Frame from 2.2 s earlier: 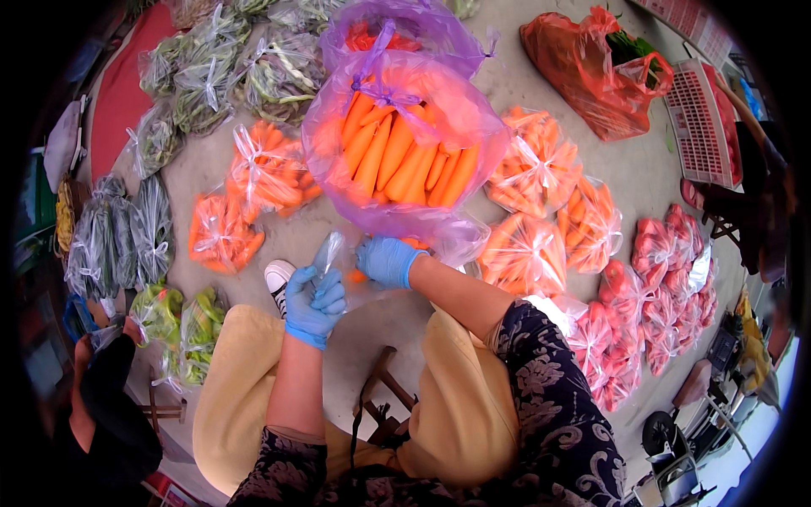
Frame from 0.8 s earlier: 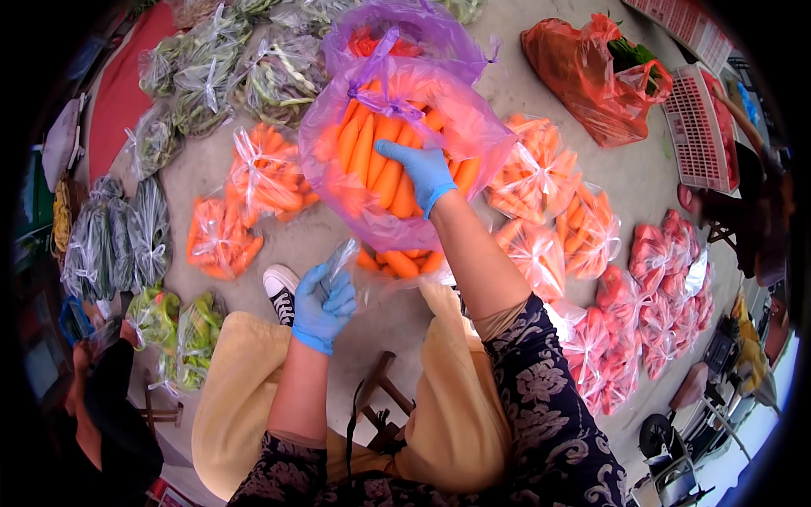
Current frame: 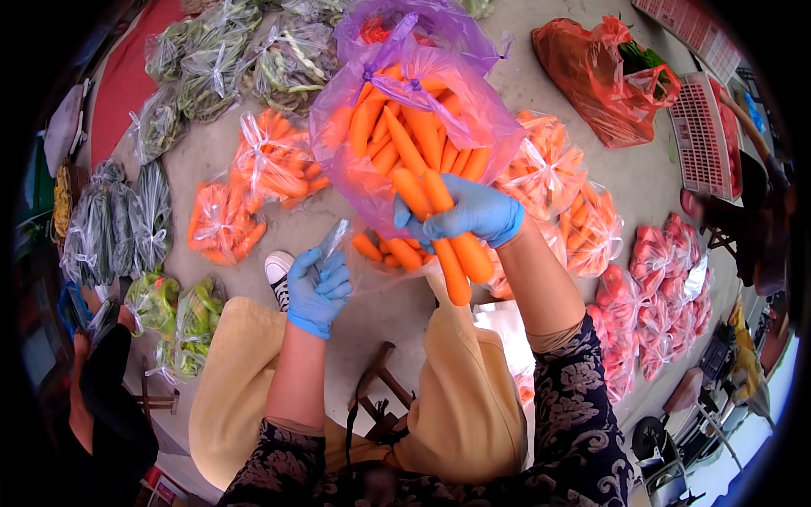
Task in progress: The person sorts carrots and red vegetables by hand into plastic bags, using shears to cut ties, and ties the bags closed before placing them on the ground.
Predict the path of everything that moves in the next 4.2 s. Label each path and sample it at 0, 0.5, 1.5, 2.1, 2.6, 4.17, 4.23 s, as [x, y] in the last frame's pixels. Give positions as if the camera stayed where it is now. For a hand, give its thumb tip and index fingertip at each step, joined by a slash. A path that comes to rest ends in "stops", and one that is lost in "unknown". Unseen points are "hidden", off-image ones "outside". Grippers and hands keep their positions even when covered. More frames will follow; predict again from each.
clear plastic bag of carrots: [390, 257] [395, 246] [386, 252] [405, 248] [409, 252] [392, 251] [394, 248]
pair of carrots: [444, 231] [378, 250] hidden hidden hidden hidden hidden
small handful of carrots: hidden hidden [423, 275] [397, 252] [397, 252] hidden hidden
left hand: [314, 250]/[344, 230] [313, 247]/[354, 226] [343, 250]/[348, 258] [359, 230]/[363, 236] [358, 233]/[361, 237] [312, 232]/[317, 232] [319, 233]/[324, 233]
right hand: [423, 233]/[404, 222] [377, 251]/[376, 239] [401, 272]/[407, 233] [447, 159]/[444, 153] [434, 101]/[429, 81] [475, 272]/[489, 262] [474, 268]/[486, 260]

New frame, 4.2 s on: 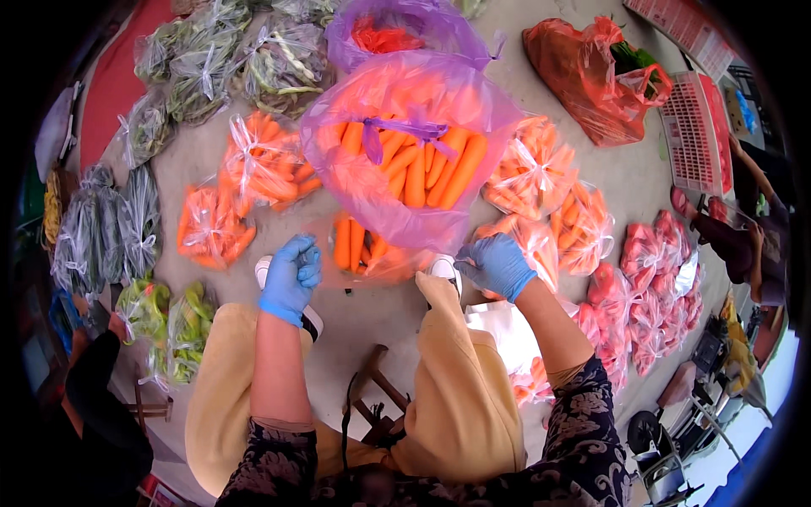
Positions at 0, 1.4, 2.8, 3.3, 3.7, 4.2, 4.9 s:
clear plastic bag of carrots: [383, 252] [390, 258] [367, 252] [352, 251] [370, 249] [354, 260] [351, 253]
bunch of three carrots: hidden [435, 151] [480, 234] [353, 251] hidden hidden hidden
left hand: [307, 239]/[312, 239] [342, 239]/[343, 240] [329, 266]/[333, 270] [318, 250]/[324, 256] [284, 250]/[294, 251] [300, 299]/[308, 301] [269, 269]/[280, 263]
right hand: [464, 270]/[475, 261] [412, 154]/[469, 141] [525, 235]/[500, 189] [361, 280]/[352, 248] [454, 266]/[449, 259] [414, 229]/[418, 210] [430, 230]/[436, 213]

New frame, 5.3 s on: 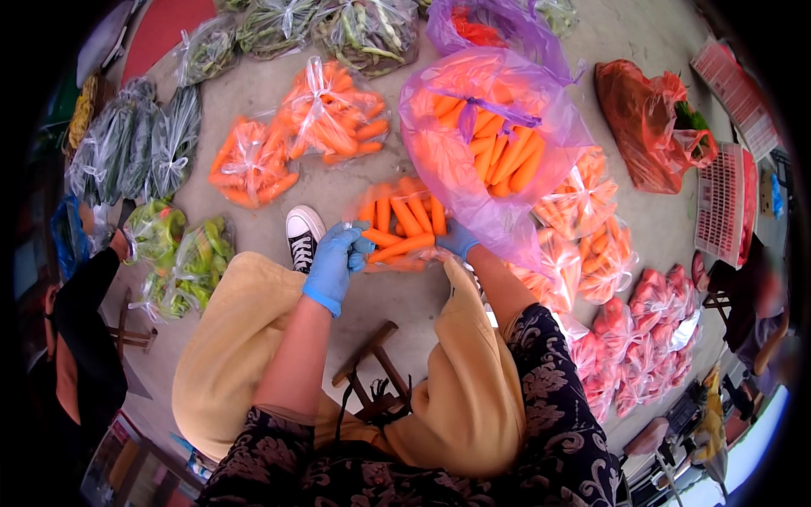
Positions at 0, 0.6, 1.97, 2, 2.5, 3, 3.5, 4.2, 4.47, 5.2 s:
clear plastic bag of carrots: [399, 224] [404, 225] [420, 227] [420, 227] [413, 226] [420, 222] [409, 227] [411, 223] [399, 224] [403, 222]
pair of carrots: hidden hidden hidden hidden [519, 163] [498, 164] [502, 139] [513, 169] [490, 211] [325, 232]
left hand: [355, 231]/[365, 226] [355, 226]/[365, 222] [372, 235]/[381, 223] [376, 236]/[384, 224] [360, 228]/[369, 221] [369, 229]/[378, 221] [371, 229]/[379, 222] [368, 227]/[377, 217] [348, 221]/[359, 212] [325, 211]/[340, 211]
right hand: [434, 233]/[441, 215] [453, 231]/[457, 229] [492, 295]/[492, 285] [490, 292]/[490, 282] [540, 219]/[532, 211] [490, 135]/[522, 132] [473, 135]/[516, 142] [515, 147]/[512, 143] [463, 253]/[451, 201] [491, 283]/[506, 271]

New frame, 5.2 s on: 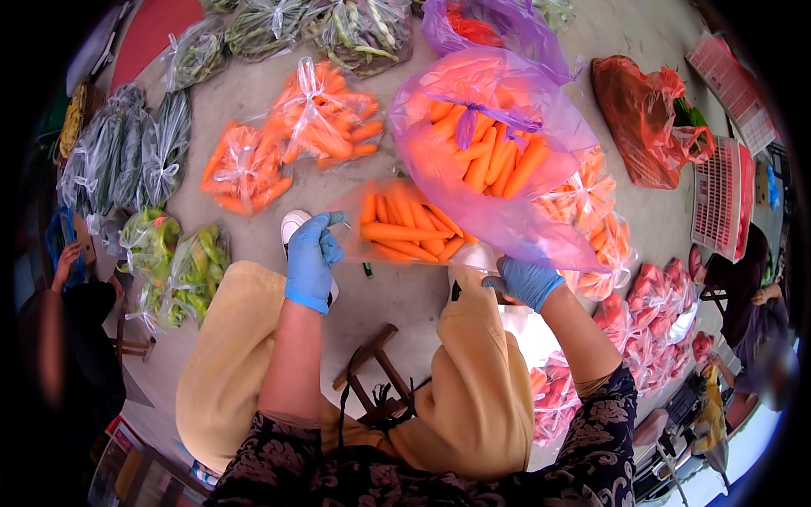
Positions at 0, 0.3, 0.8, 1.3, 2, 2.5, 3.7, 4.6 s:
clear plastic bag of carrots: [404, 226] [377, 227] [348, 219] [320, 219] [338, 204] [349, 203] [328, 214] [320, 209]
pair of large carrots: hidden hidden hidden hidden hidden [513, 152] [441, 183] [314, 210]
left hand: [325, 216]/[340, 215] [273, 207]/[286, 212] [253, 225]/[268, 221] [271, 229]/[294, 226] [345, 233]/[362, 243] [315, 206]/[342, 210] [273, 201]/[286, 217] [261, 203]/[278, 219]
right hand: [493, 285]/[508, 273] [455, 307]/[466, 306] [445, 222]/[447, 214] [385, 215]/[368, 216] [311, 272]/[317, 271] [494, 159]/[521, 146] [393, 282]/[400, 218] [409, 231]/[415, 193]

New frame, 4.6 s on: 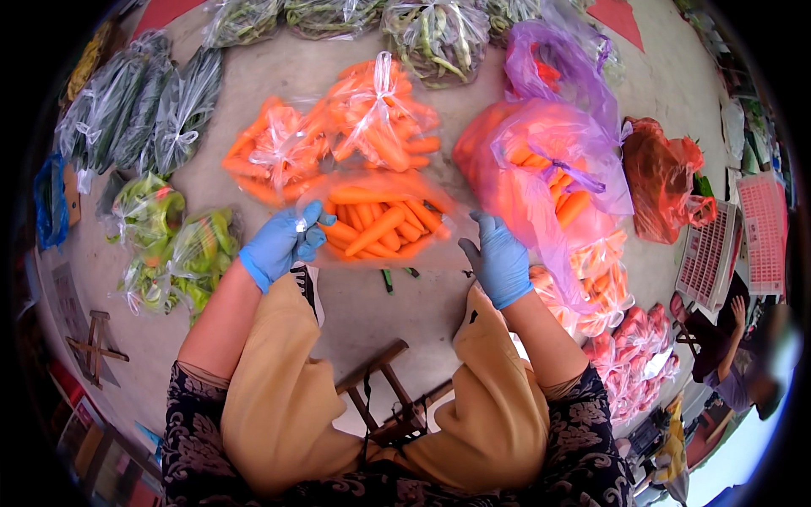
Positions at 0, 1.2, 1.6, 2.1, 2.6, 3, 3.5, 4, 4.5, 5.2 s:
clear plastic bag of carrots: [378, 221] [397, 212] [392, 213] [391, 215] [392, 221] [398, 215] [389, 217] [401, 222] [549, 309] [647, 297]
left hand: [316, 202]/[327, 223] [410, 251]/[405, 263] [362, 227]/[369, 230] [337, 200]/[340, 207] [344, 221]/[340, 229] [380, 249]/[390, 209] [348, 233]/[349, 227] [331, 221]/[316, 180] [475, 283]/[458, 255] [623, 294]/[612, 306]
right hand: [459, 258]/[472, 223] [382, 274]/[367, 273] [431, 225]/[422, 226] [408, 242]/[410, 250] [435, 219]/[435, 230] [413, 239]/[393, 238] [428, 241]/[434, 237] [389, 226]/[391, 224] [540, 310]/[543, 306] [662, 320]/[661, 323]

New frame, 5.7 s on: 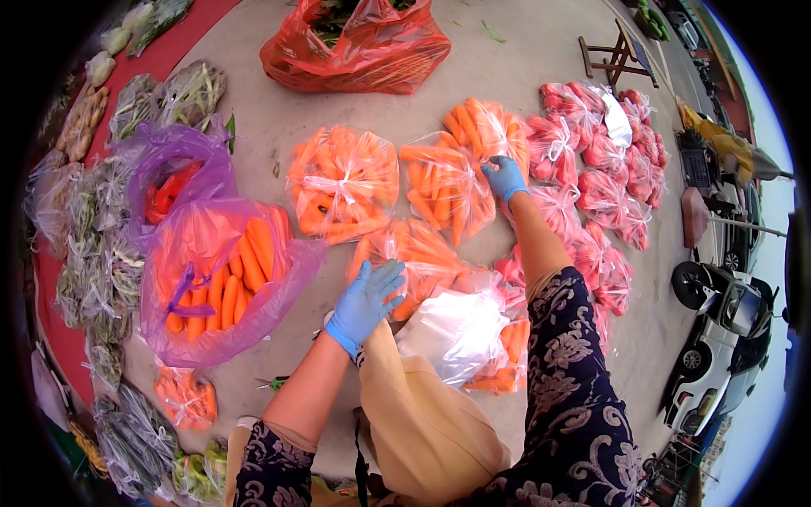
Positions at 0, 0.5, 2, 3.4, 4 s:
clear plastic bag of carrots: [487, 137] [504, 143] stops
large purple bag of carrots: [222, 279] [222, 279] [225, 271] [232, 352] [232, 352]
stack of empty clear plastic bags: [452, 332] [452, 332] [452, 332] [461, 327] [145, 502]
left hand: [365, 260]/[396, 261] [252, 379]/[264, 373] [244, 342]/[243, 334] [234, 480]/[219, 467] outside
right hand: [485, 168]/[492, 160] [281, 381]/[278, 377] [277, 337]/[277, 323] [492, 314]/[495, 297] outside/[125, 503]

